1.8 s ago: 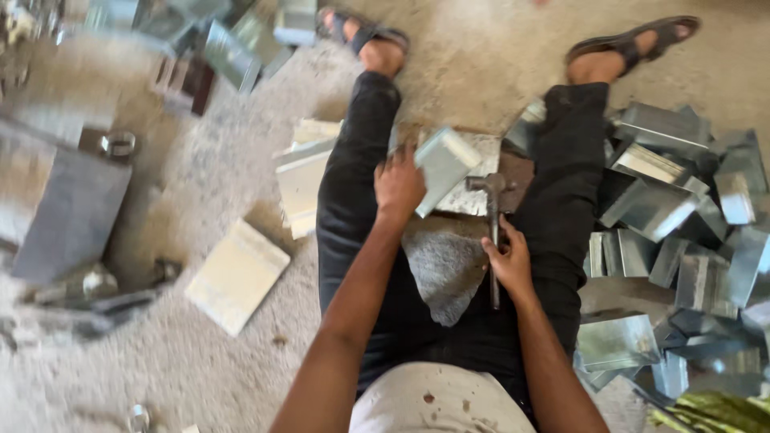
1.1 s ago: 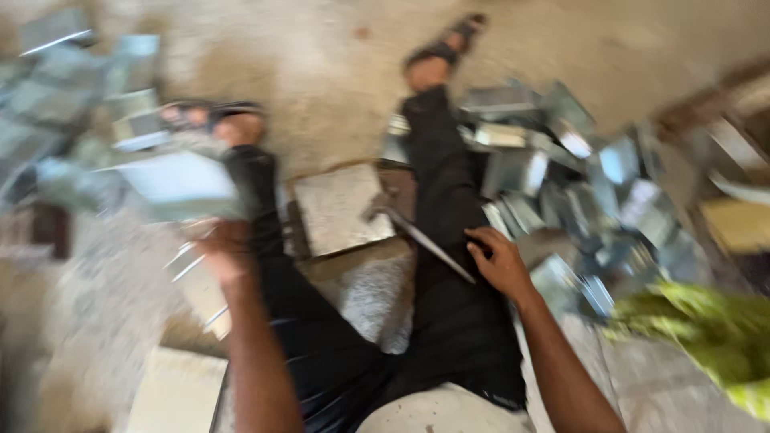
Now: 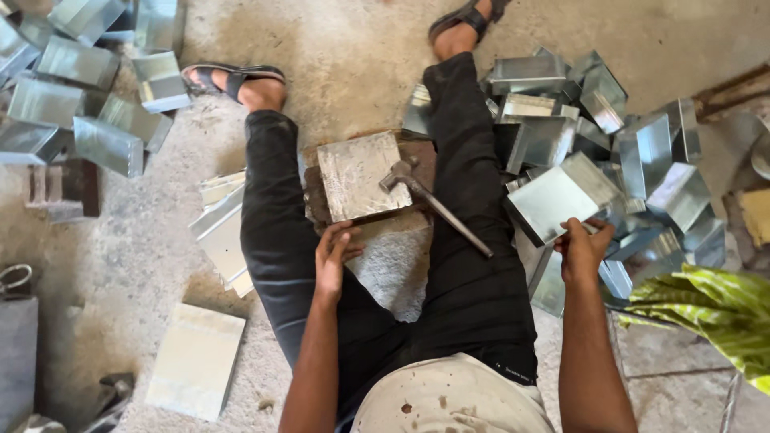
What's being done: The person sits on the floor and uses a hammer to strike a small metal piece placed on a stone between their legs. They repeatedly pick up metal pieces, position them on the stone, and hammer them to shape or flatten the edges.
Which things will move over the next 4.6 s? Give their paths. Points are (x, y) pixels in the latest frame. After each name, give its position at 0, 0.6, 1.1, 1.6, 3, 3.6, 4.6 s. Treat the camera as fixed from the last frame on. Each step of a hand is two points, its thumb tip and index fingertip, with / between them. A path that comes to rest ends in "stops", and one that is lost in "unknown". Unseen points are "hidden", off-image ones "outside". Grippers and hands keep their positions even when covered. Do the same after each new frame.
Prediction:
ball-peen hammer: (434, 206) (425, 202) (410, 217) (412, 199) (405, 183) (410, 194) (287, 241)
folded sheet-metal tray: (561, 198) (337, 171) (354, 181) (364, 201) (350, 194) (349, 192) (359, 163)
left hand: (346, 234)/(349, 223) (339, 176)/(306, 150) (330, 165)/(332, 138) (352, 186)/(377, 159) (366, 171)/(365, 170) (363, 167)/(363, 168) (353, 191)/(335, 173)
right hand: (567, 221)/(588, 218) (400, 200)/(410, 177) (408, 218)/(409, 202) (420, 210)/(434, 172) (428, 194)/(435, 161) (427, 199)/(430, 170) (361, 233)/(354, 196)

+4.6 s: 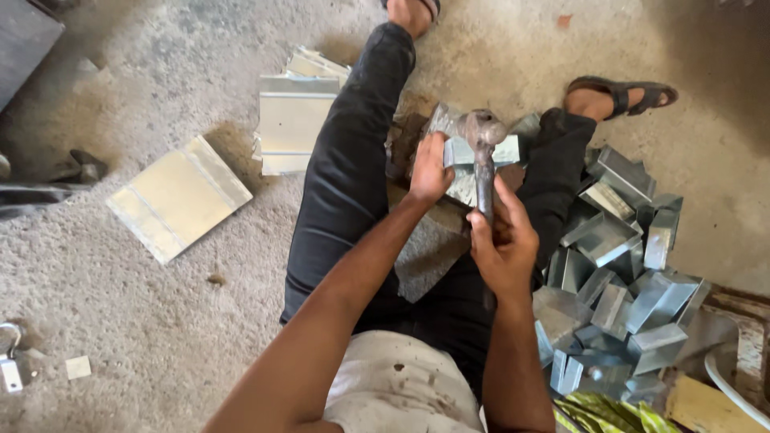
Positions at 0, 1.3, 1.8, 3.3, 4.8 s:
ball-peen hammer: (485, 192) (499, 242) (475, 224) (487, 226) (537, 195)
folded sheet-metal tray: (479, 153) (441, 167) (442, 160) (444, 157) (494, 146)
left hand: (447, 170)/(448, 144) (419, 153)/(417, 121) (431, 151)/(443, 110) (487, 146)/(465, 150) (455, 127)/(455, 152)
right hand: (473, 218)/(490, 183) (490, 235)/(505, 218) (464, 232)/(479, 214) (477, 230)/(494, 217) (518, 215)/(547, 192)

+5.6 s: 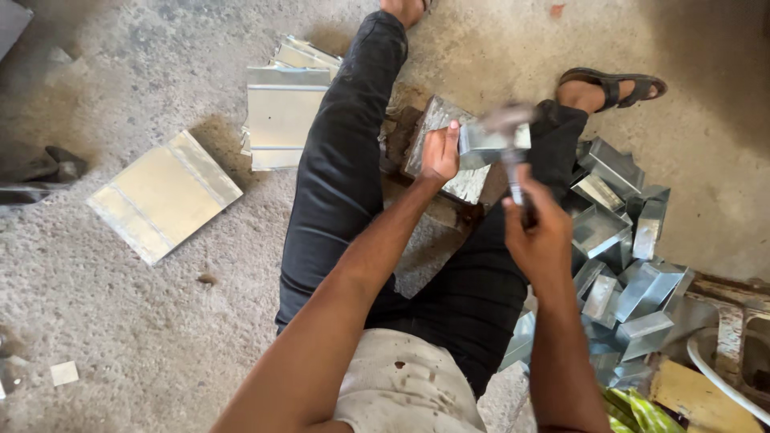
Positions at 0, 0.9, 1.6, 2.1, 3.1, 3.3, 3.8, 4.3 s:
ball-peen hammer: (515, 180) (507, 170) (501, 240) (476, 235) (475, 207) (480, 195) (483, 201) (479, 205)
folded sheet-metal tray: (492, 142) (492, 138) (438, 135) (450, 132) (517, 152) (519, 146) (527, 131) (519, 137)
left hand: (454, 122)/(454, 145) (452, 120)/(451, 145) (461, 164)/(455, 156) (425, 103)/(444, 74) (555, 134)/(528, 132) (551, 136)/(535, 132) (545, 141)/(538, 132) (516, 147)/(541, 131)
right hand: (510, 200)/(522, 174) (502, 194)/(513, 164) (491, 247)/(508, 228) (467, 240)/(489, 224) (473, 206)/(478, 195) stops

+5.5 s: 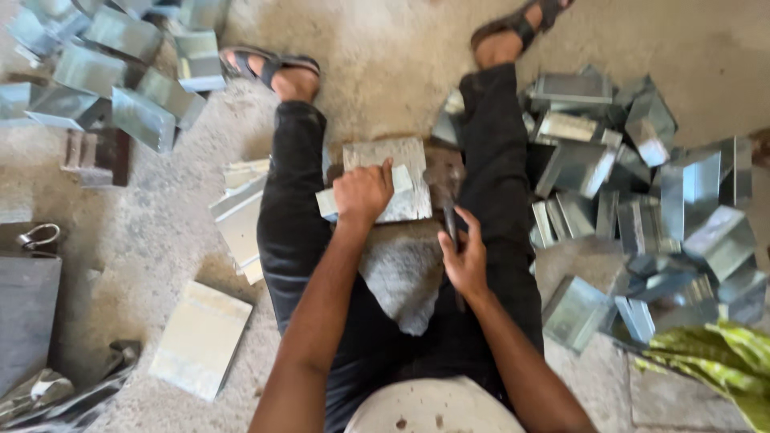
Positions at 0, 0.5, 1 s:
ball-peen hammer: (451, 223) (452, 221) (450, 238)
folded sheet-metal tray: (365, 191) (370, 199) (366, 172)
left hand: (390, 159)/(374, 180) (389, 161)/(376, 183) (405, 193)/(387, 191)
right hand: (441, 235)/(457, 209) (446, 233)/(450, 206) (434, 243)/(452, 228)

